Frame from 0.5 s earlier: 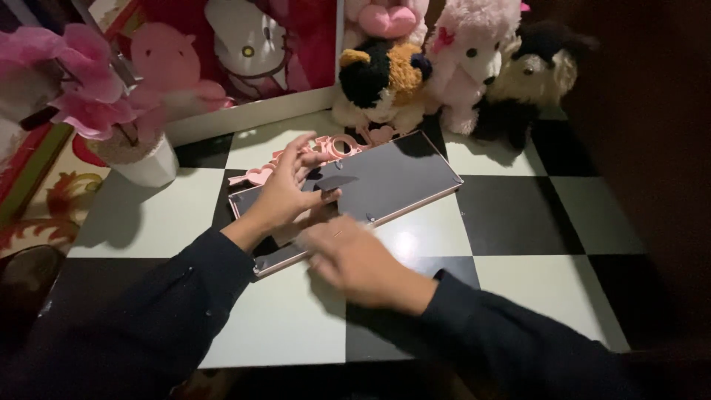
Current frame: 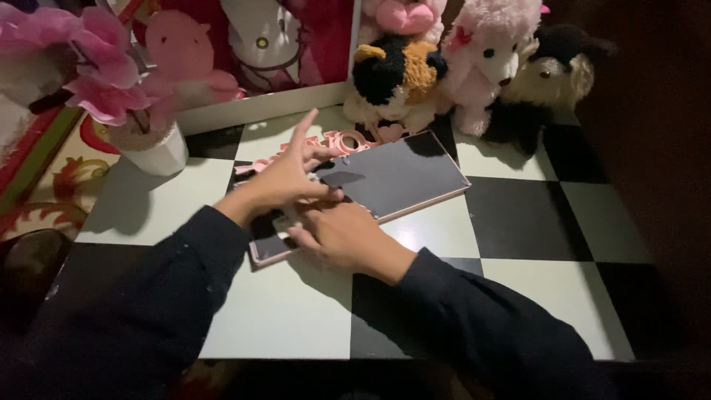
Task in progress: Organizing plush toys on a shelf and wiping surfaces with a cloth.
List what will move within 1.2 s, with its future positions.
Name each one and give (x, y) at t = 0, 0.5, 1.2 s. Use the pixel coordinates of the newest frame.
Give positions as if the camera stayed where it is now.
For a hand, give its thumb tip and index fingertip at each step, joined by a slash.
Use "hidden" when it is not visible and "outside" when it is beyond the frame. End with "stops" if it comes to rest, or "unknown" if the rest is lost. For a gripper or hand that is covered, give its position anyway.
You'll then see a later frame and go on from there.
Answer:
small white cloth: (284, 223) (389, 197) (386, 147)
left hand: (334, 191)/(310, 110) (321, 243)/(320, 173) (301, 261)/(310, 193)
right hand: (298, 233)/(309, 226) (418, 206)/(404, 197) (411, 157)/(394, 147)

